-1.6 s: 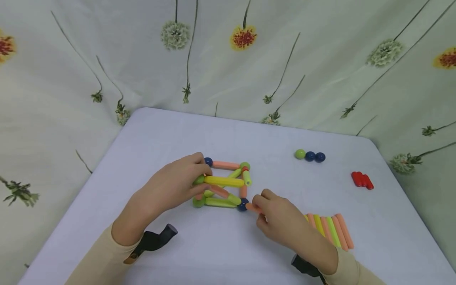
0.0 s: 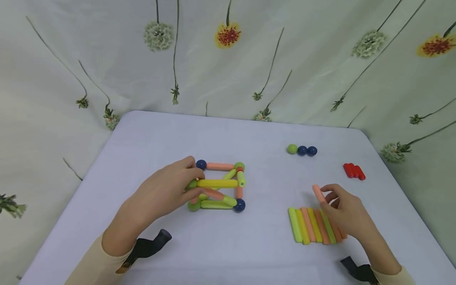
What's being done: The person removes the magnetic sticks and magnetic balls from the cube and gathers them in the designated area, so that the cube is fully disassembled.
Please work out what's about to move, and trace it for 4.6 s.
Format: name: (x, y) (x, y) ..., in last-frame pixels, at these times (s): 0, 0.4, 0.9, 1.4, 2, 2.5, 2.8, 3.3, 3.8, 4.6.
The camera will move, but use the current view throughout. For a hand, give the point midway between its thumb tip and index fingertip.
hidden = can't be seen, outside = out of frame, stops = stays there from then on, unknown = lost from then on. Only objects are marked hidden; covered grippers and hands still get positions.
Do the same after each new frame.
long pink magnetic stick: (321, 199) (347, 216) (344, 219) (342, 224) (340, 227) stops
long lime green magnetic stick: (241, 178) (241, 178) (241, 178) (241, 178) (241, 178) (241, 178) (240, 180) (246, 178) (282, 182) (341, 205)
right hand: (310, 198) (334, 212) (327, 210) (324, 216) (303, 198) (244, 173) (232, 174) (236, 174) (272, 176) (328, 201)

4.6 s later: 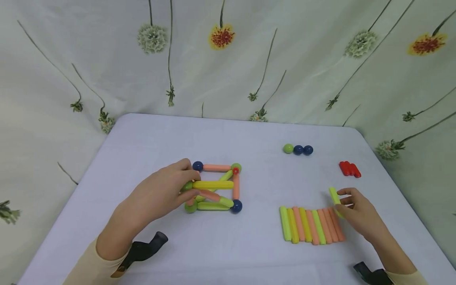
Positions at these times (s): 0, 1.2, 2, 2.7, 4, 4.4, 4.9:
long lime green magnetic stick: (337, 203) (344, 226) stops
long yellow magnetic stick: (214, 185) (214, 185) (214, 185) (213, 189) (279, 195) (319, 199) (347, 215)
right hand: (325, 199) (331, 213) (264, 189) (204, 191) (271, 197) (309, 201) (341, 217)

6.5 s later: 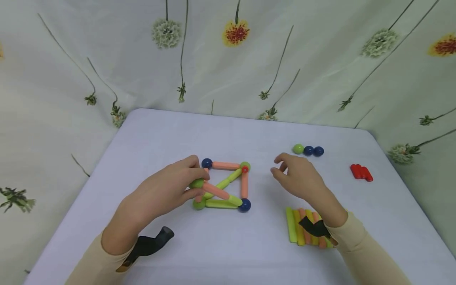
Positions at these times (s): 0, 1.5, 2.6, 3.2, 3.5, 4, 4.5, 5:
short red magnetic stick: (245, 169) (264, 166) (352, 163) (380, 170) (373, 173) stops
right hand: (264, 168) (255, 165) (342, 160) (372, 170) (365, 170) (360, 167) (363, 158) (307, 152)

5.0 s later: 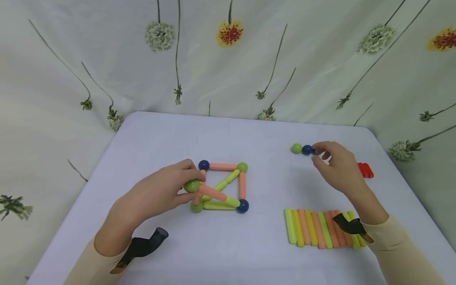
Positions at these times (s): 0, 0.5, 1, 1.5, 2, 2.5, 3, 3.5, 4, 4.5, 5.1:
long pink magnetic stick: (212, 192) (212, 192) (210, 192) (214, 196) (220, 191) (244, 181) (281, 182) (324, 194) (361, 208) (365, 226) (364, 227)
right hand: (303, 152) (221, 186) (195, 196) (198, 199) (208, 188) (232, 168) (267, 170) (310, 180) (346, 196) (350, 212) (347, 211)

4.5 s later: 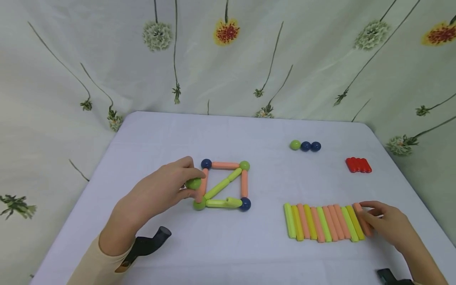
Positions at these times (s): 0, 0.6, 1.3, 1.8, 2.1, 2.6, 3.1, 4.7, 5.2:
short lime green magnetic stick: (234, 203) (234, 203) (234, 203) (234, 203) (232, 203) (236, 195) (251, 186) (376, 160) (377, 162)
green magnetic ball: (194, 184) (194, 184) (193, 184) (193, 184) (193, 185) (194, 186) (194, 186) (212, 183) (197, 180)
left hand: (192, 190) (192, 190) (192, 193) (192, 192) (193, 192) (193, 192) (193, 193) (202, 192) (194, 191)
right hand: (348, 207) (345, 206) (287, 191) (232, 203) (221, 206) (227, 199) (241, 189) (368, 162) (366, 165)

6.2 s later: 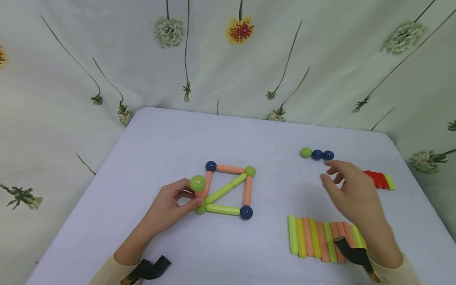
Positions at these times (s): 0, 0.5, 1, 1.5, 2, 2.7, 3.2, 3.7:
green magnetic ball: (198, 184) (199, 185) (199, 186) (259, 154) (317, 148) (344, 156) (338, 156) (339, 157)
right hand: (313, 170) (206, 186) (188, 185) (245, 154) (305, 146) (332, 155) (327, 155) (331, 155)

